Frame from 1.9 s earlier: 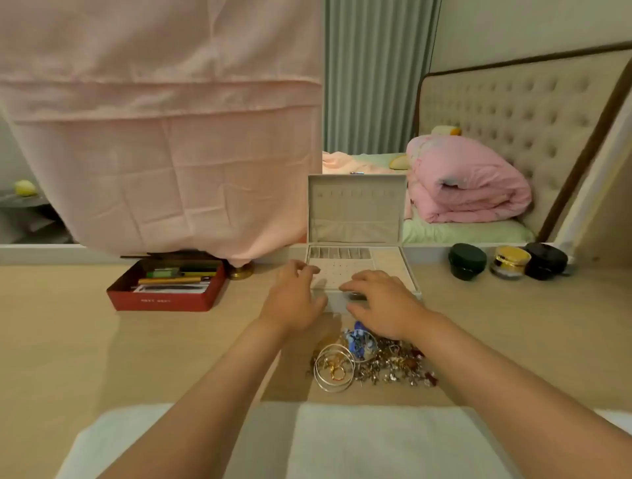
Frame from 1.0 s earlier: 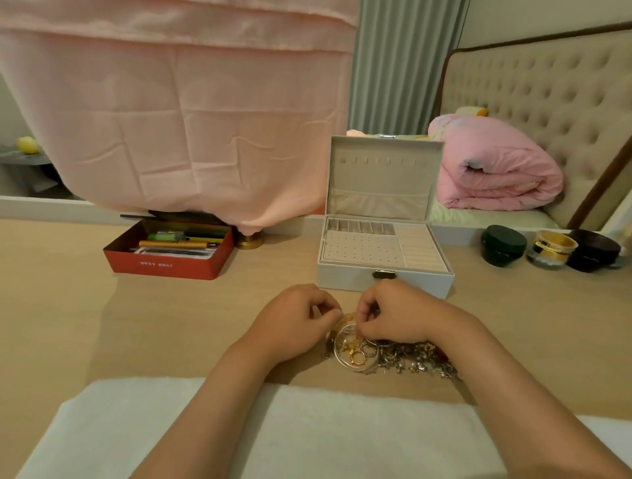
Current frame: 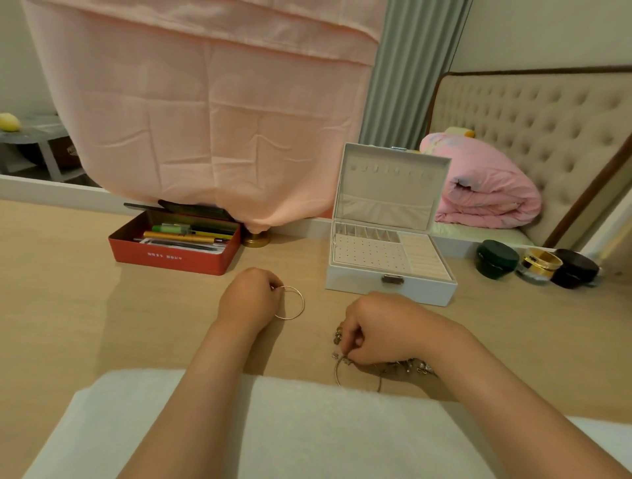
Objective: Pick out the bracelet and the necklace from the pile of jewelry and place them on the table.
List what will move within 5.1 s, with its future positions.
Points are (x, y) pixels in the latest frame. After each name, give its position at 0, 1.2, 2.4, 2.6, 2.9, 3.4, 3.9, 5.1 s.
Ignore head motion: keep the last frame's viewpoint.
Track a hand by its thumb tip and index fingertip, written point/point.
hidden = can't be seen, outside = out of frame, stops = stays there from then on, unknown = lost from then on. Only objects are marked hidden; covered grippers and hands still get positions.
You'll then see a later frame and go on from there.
thin metal bangle: (287, 303) (296, 288) stops
thin metal bangle: (357, 374) (326, 265) (271, 275) (283, 263) stops
amber bead bracelet: hidden (293, 277) (229, 300) (261, 279) stops
thin silver bangle: (388, 332) (388, 332) (388, 332) (388, 332) (388, 332) (387, 316) (312, 326) (247, 302)
left hand: (276, 285)/(282, 284) (281, 260)/(285, 260) (290, 298)/(288, 271) (296, 286)/(297, 262) (327, 276)/(333, 267) (380, 307)/(381, 291) (286, 294)/(291, 291) (322, 286)/(332, 269)
right hand: (352, 353)/(339, 355) (348, 253)/(340, 259) (326, 296)/(320, 300) (344, 298)/(337, 293) (383, 310)/(376, 304) (389, 294)/(388, 298) (320, 300)/(316, 307) (368, 303)/(361, 302)

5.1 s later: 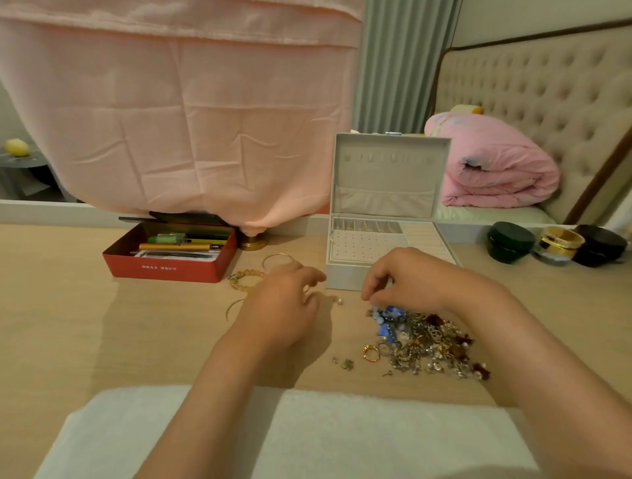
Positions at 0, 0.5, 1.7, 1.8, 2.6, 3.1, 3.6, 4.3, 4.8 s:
gray bead bracelet: hidden (395, 339) (307, 315) (300, 314) (288, 307) (282, 303) stops
gold and red ring: (371, 353) (371, 353) (371, 353) (371, 353) (371, 353) (371, 353) (371, 353) (371, 353) (372, 333)
silver ring: hidden hidden hidden hidden (378, 346) (378, 346) (378, 346) (378, 346) (391, 334)
left hand: (319, 288)/(329, 269) (392, 344)/(392, 328) (293, 300)/(293, 299) (289, 301)/(286, 299) (340, 288)/(344, 278) (385, 324)/(390, 314) (337, 302)/(346, 294) (347, 317)/(351, 309) (349, 346)/(348, 343)
right hand: (369, 301)/(361, 301) (403, 342)/(411, 340) (311, 299)/(309, 299) (305, 298)/(299, 300) (387, 292)/(378, 292) (429, 329)/(414, 321) (400, 310)/(376, 305) (368, 320)/(357, 322) (368, 341)/(367, 330)

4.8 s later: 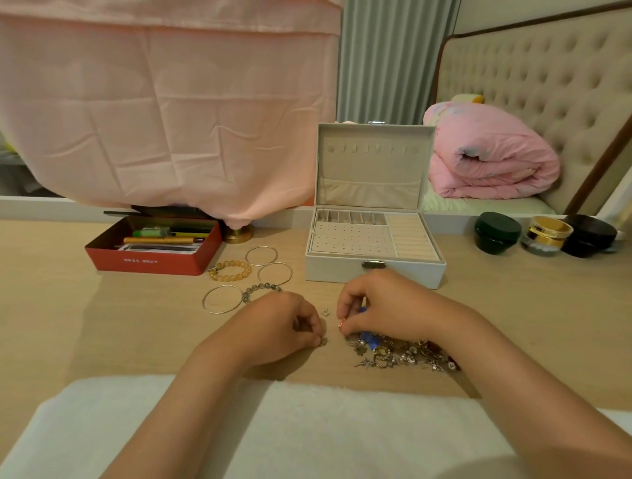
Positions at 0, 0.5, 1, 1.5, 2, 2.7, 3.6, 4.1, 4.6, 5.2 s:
gold and red ring: (342, 324) (370, 313) (405, 279) (441, 298) hidden hidden hidden (450, 296) stops
silver ring: (365, 325) (378, 313) (392, 300) (446, 310) stops
gold ring: hidden hidden hidden hidden hidden hidden (365, 307) (481, 292) (474, 297) (466, 303)
left hand: (322, 337)/(321, 334) (351, 340)/(352, 337) (399, 271)/(399, 284) (425, 317)/(424, 308) (446, 340)/(443, 321) (332, 307)/(341, 307) (342, 303)/(344, 307) (443, 309)/(441, 299) (459, 320)/(454, 304) (353, 276)/(365, 275)
right hand: (339, 332)/(339, 320) (370, 317)/(362, 310) (413, 290)/(409, 282) (456, 299)/(453, 299) (464, 302)/(462, 296) (434, 368)/(430, 350) (369, 305)/(366, 306) (478, 288)/(475, 286) (472, 311)/(457, 290) (414, 295)/(404, 292)

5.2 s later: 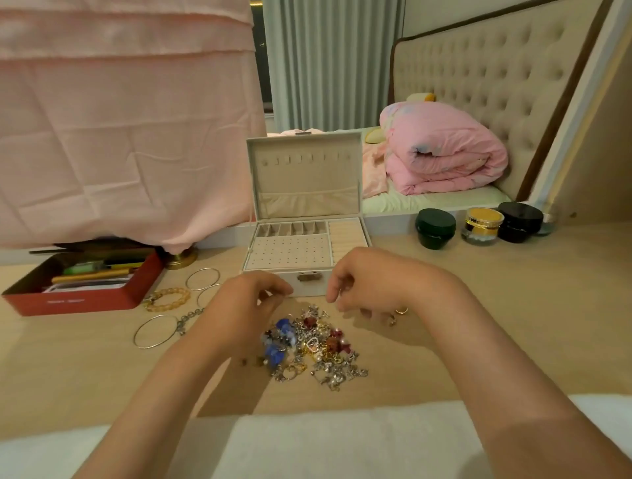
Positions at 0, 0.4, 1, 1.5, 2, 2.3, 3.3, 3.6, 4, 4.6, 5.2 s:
thin silver ring: hidden (292, 372) (292, 372) (289, 376) (289, 312) (315, 293) (369, 312) hidden hidden hidden (369, 314)
thin silver chain necklace: hidden hidden hidden hidden hidden hidden hidden hidden hidden (286, 325) (288, 279)
left hand: (282, 292)/(295, 289) (272, 331)/(279, 324) (256, 317)/(260, 311) (257, 321)/(260, 318) (282, 320)/(280, 316) (306, 293)/(305, 293) (362, 318)/(369, 304) (298, 292)/(310, 281) (277, 336)/(282, 330) (277, 329)/(280, 329) (285, 295)/(292, 289)
right hand: (341, 304)/(330, 302) (310, 323)/(299, 317) (286, 302)/(285, 306) (283, 384)/(277, 373) (283, 311)/(285, 314) (315, 290)/(317, 293) (385, 304)/(379, 303) (325, 297)/(323, 299) (303, 339)/(291, 334) (289, 328)/(287, 323) (289, 263)/(284, 257)

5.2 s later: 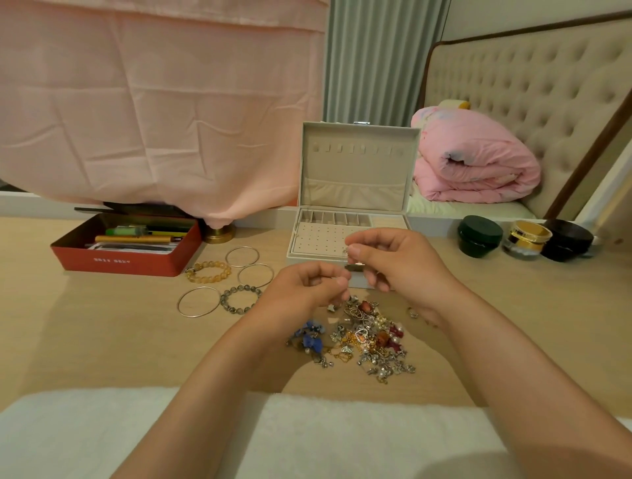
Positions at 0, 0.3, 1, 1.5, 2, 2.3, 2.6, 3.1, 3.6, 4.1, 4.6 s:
thin silver chain necklace: (348, 267) (351, 252) (371, 241) (483, 267) (490, 284) (489, 285) (486, 280) stops
heart-shaped earring: hidden hidden hidden hidden hidden hidden hidden hidden (352, 310) (339, 282) (341, 273)
left hand: (344, 282)/(349, 277) (331, 269)/(341, 281) (325, 248)/(320, 271) (449, 248)/(440, 263) (461, 256)/(449, 256) (461, 258)/(463, 261) (460, 246)/(475, 251) (376, 282)/(388, 285) (341, 317)/(344, 309) (349, 292)/(348, 280) (330, 276)/(334, 288)
right hand: (351, 251)/(346, 245) (368, 231)/(357, 228) (415, 220)/(413, 217) (528, 278)/(525, 270) (531, 282)/(530, 274) (533, 280)/(528, 268) (539, 284)/(518, 263) (398, 300)/(390, 296) (358, 306)/(349, 304) (341, 291)/(343, 289) (357, 263)/(345, 263)

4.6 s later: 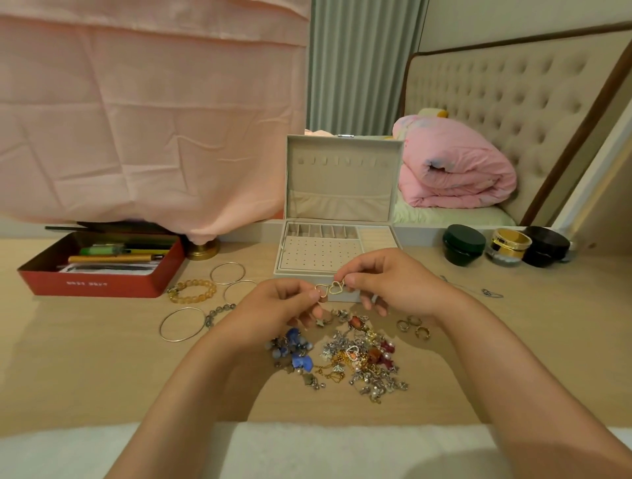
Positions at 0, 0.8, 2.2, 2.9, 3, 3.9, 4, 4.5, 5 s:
heart-shaped earring: (330, 289) hidden (288, 324) (288, 324) (288, 324) (288, 324) hidden hidden hidden
thin gold chain necklace: hidden (324, 325) (358, 306) (485, 293) (489, 299) (478, 289) (477, 292) (473, 306) (473, 306)
left hand: (319, 294)/(324, 306) (300, 300)/(302, 295) (366, 269)/(361, 291) (457, 279)/(463, 282) (461, 286)/(467, 288) (463, 287)/(464, 283) (448, 287)/(451, 287) (335, 335)/(342, 334) (336, 327)/(336, 325)
right hand: (346, 279)/(334, 280) (329, 323)/(332, 330) (363, 278)/(340, 283) (526, 303)/(520, 312) (529, 309)/(525, 311) (521, 301)/(501, 288) (497, 295)/(478, 286) (351, 327)/(341, 327) (343, 320)/(343, 327)

